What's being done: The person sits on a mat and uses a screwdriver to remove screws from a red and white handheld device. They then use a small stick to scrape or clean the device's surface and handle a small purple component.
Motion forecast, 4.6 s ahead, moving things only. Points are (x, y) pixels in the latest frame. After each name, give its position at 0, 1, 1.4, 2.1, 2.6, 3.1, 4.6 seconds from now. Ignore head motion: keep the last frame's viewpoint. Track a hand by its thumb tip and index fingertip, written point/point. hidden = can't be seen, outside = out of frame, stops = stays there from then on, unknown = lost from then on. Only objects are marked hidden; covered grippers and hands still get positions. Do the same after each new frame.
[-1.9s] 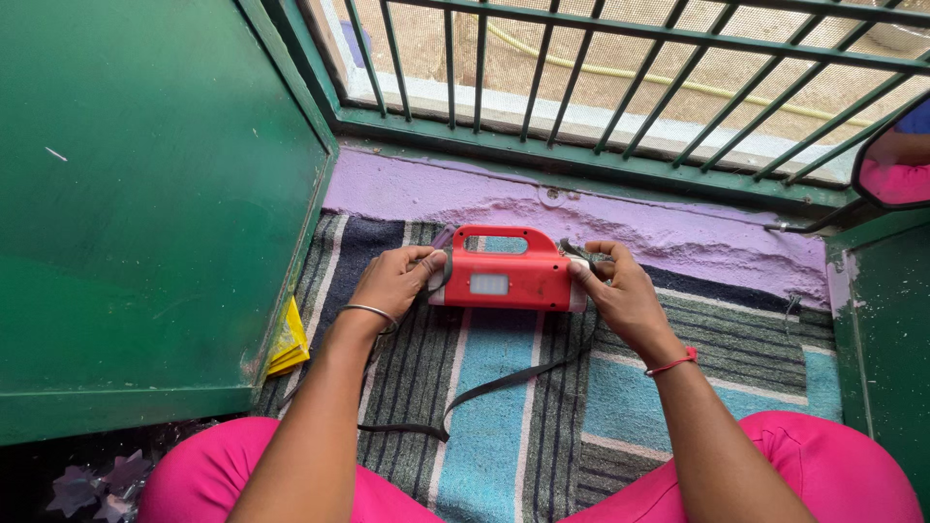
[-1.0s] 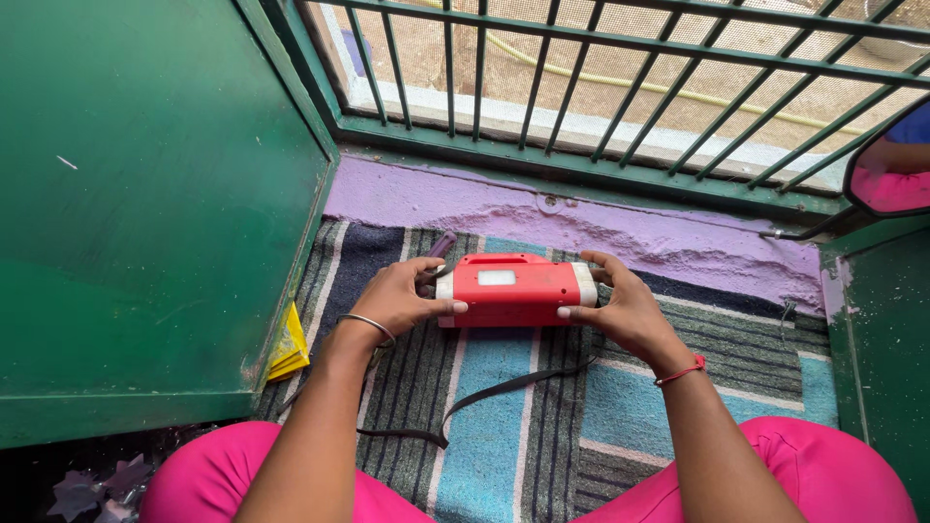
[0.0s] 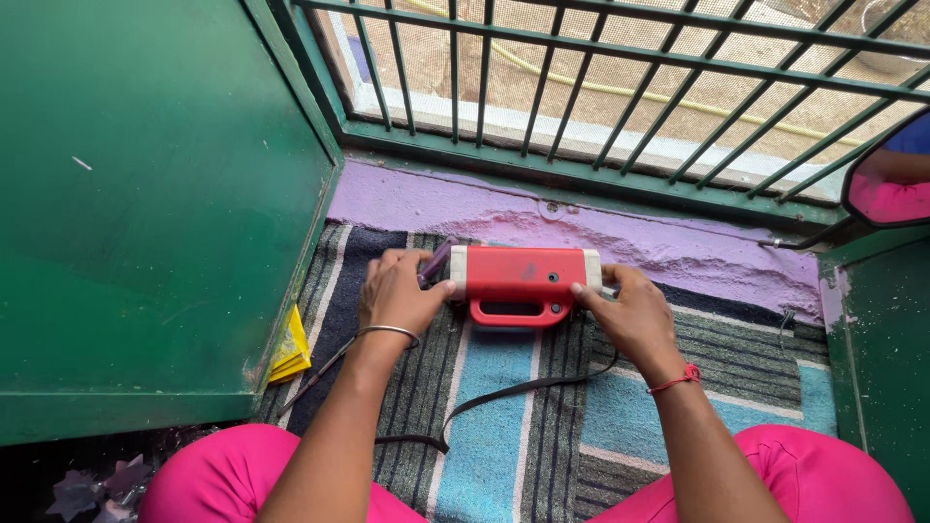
red and white flashlight with strap: (523, 280) (521, 279) (524, 277) (526, 285) (521, 323) (507, 346) (521, 353)
small clear-handled screwdriver: hidden hidden hidden hidden hidden (576, 343) (577, 294)
left hand: (449, 290)/(426, 258) (359, 322)/(353, 305) (488, 309)/(465, 232) (478, 308)/(467, 248) (462, 276)/(459, 308) (447, 283)/(435, 308) (519, 305)/(521, 246)
right hand: (574, 287)/(597, 272) (569, 307)/(593, 247) (571, 314)/(594, 248) (580, 311)/(606, 253) (602, 288)/(615, 328) (580, 341)/(596, 374) (586, 292)/(590, 278)

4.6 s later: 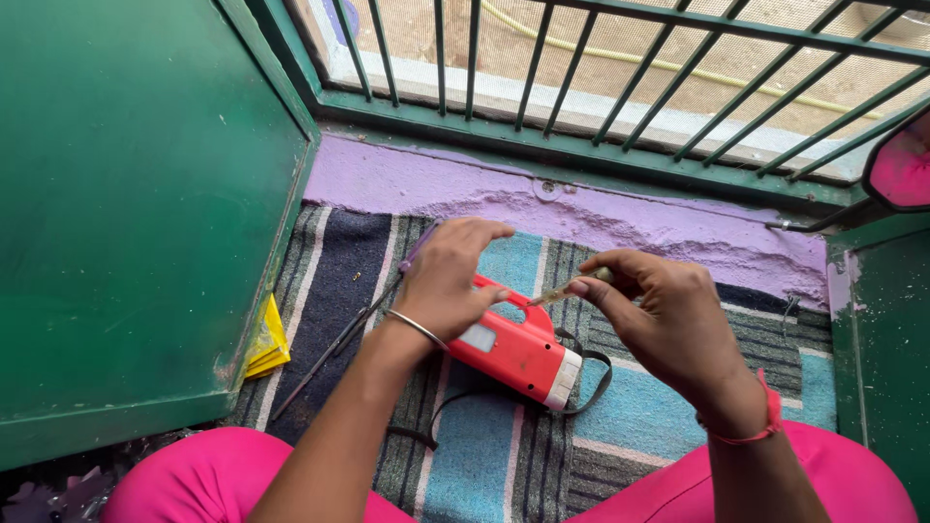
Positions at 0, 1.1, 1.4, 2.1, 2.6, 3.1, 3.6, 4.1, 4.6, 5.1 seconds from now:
red and white flashlight with strap: (509, 349) (516, 351) (519, 344) (524, 351) (526, 352) (525, 351) (527, 353) (527, 352) (528, 352) (531, 359)
small clear-handled screwdriver: (570, 288) (549, 287) (548, 283) (529, 293) (530, 294) (531, 292) (532, 291) (557, 278) (534, 290) (534, 291)
left hand: (507, 297)/(510, 234) (493, 357)/(498, 271) (503, 344)/(498, 278) (521, 397)/(495, 289) (521, 397)/(495, 291) (526, 396)/(497, 287) (528, 397)/(499, 289) (530, 396)/(497, 284) (532, 395)/(502, 283) (534, 399)/(509, 283)
right hand: (580, 287)/(585, 271) (555, 293)/(544, 259) (551, 287)/(551, 271) (554, 304)/(549, 293) (546, 301)/(568, 284) (554, 300)/(557, 288) (538, 280)/(565, 281) (557, 296)/(553, 270) (570, 299)/(544, 281) (533, 306)/(553, 293)

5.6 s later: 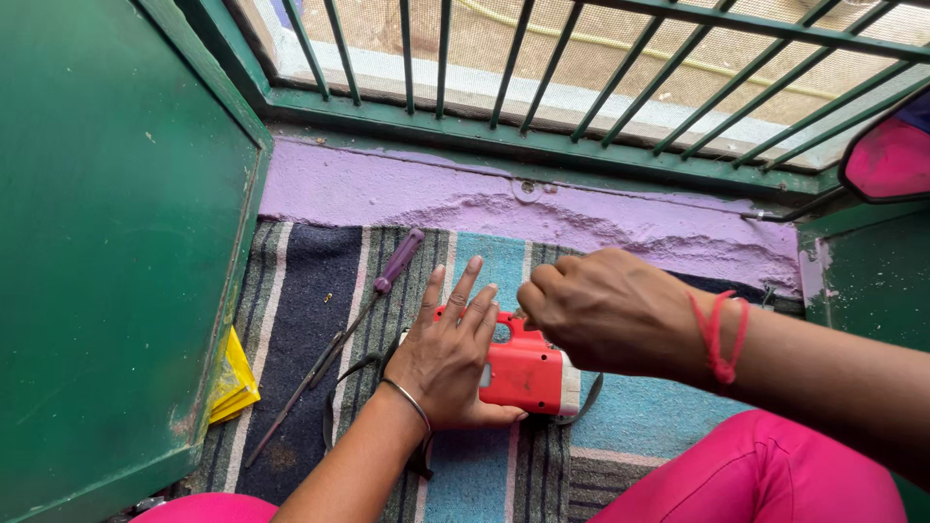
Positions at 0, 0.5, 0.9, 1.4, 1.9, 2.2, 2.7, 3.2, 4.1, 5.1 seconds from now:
right hand: (548, 317)/(558, 308) (503, 301)/(574, 314) (523, 314)/(549, 293) (545, 315)/(543, 301) (537, 319)/(533, 304) (529, 330)/(507, 314) (530, 339)/(488, 314) (502, 327)/(492, 283) (533, 313)/(547, 286) (525, 332)/(494, 297)

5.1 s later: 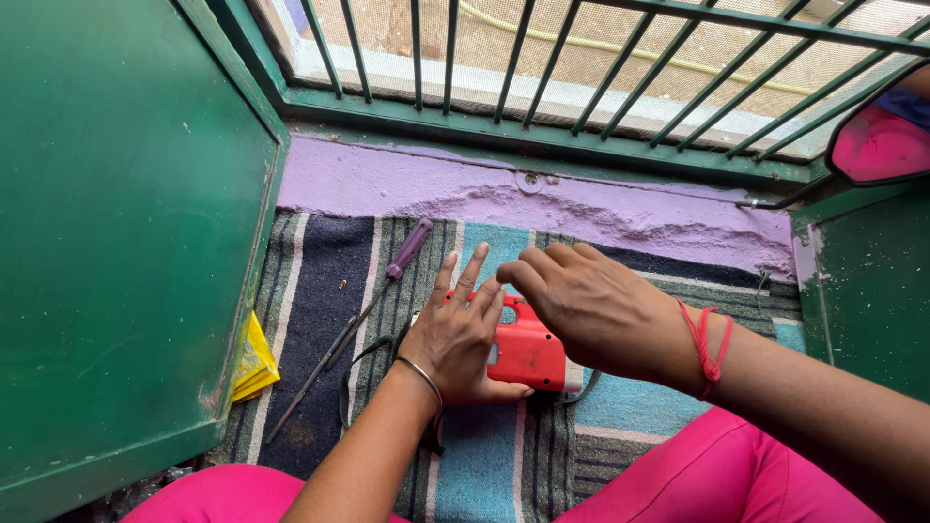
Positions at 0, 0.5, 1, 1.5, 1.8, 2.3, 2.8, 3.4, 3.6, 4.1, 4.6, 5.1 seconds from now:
red and white flashlight with strap: (523, 353) (524, 352) (526, 351) (521, 353) (524, 353) (524, 355) (524, 352) (523, 353) (523, 354) (512, 371) (524, 355) (520, 338)
small clear-handled screwdriver: hidden hidden (540, 298) (559, 295) (570, 293) (590, 290) (572, 285) (538, 284) (495, 298) (465, 289) (570, 237) (570, 240)
left hand: (529, 398)/(493, 284) (529, 400)/(492, 286) (530, 398)/(493, 284) (528, 399)/(494, 285) (529, 400)/(494, 286) (528, 399)/(493, 288) (529, 397)/(494, 288) (529, 398)/(493, 289) (529, 400)/(498, 286) (529, 401)/(509, 300) (530, 401)/(492, 295) (523, 342)/(487, 275)
right hand: (539, 308)/(510, 276) (530, 300)/(544, 245) (544, 293)/(555, 258) (547, 304)/(558, 289) (529, 298)/(555, 269) (601, 297)/(604, 270) (574, 293)/(577, 252) (554, 291)/(521, 237) (533, 309)/(524, 274) (471, 307)/(492, 301) (546, 237)/(564, 237) (550, 259)/(579, 252)

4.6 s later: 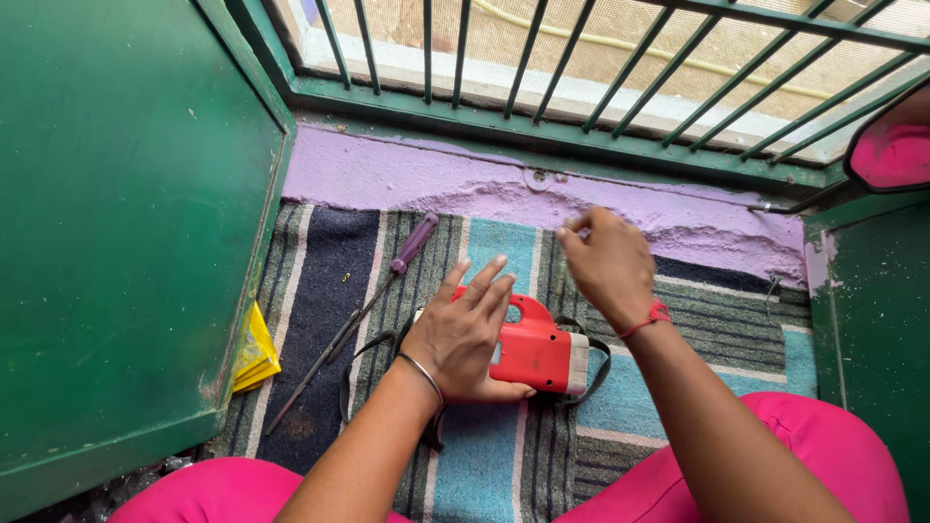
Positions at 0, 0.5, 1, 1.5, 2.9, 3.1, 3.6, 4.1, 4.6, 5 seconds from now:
small clear-handled screwdriver: (580, 232) (579, 236) (565, 261) (560, 267) (535, 274) (546, 267) stops
left hand: (533, 397)/(498, 288) (528, 337)/(493, 268) stops
right hand: (555, 231)/(573, 232) (558, 254)/(588, 248) (565, 265)/(598, 233) (553, 273)/(591, 247) (545, 269)/(536, 247) (569, 258)/(552, 227) (567, 261)/(564, 224) (559, 265)/(552, 232) (561, 261)/(562, 218) (558, 263)/(548, 239)

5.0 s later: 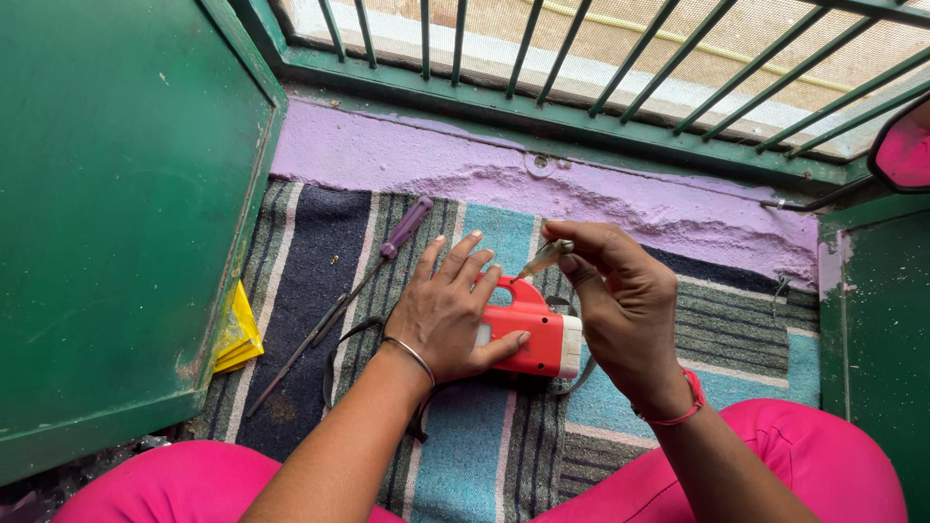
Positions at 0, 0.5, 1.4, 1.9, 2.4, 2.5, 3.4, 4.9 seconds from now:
red and white flashlight with strap: (519, 328) (518, 329) (518, 329) (518, 329) (517, 329) (517, 330) (493, 334) (473, 330)
small clear-handled screwdriver: (545, 259) (547, 258) (560, 250) (546, 257) (540, 257) (537, 258) (512, 252) (426, 260)
left hand: (525, 338)/(491, 266) (525, 339)/(489, 266) (524, 339)/(491, 265) (525, 338)/(491, 266) (523, 339)/(490, 266) (525, 339)/(491, 266) (460, 345)/(432, 248) (443, 367)/(435, 269)
right hand: (557, 257)/(548, 232) (569, 251)/(563, 218) (570, 250)/(570, 218) (548, 261)/(548, 232) (545, 259)/(546, 221) (539, 266)/(541, 232) (532, 251)/(537, 221) (443, 258)/(424, 238)

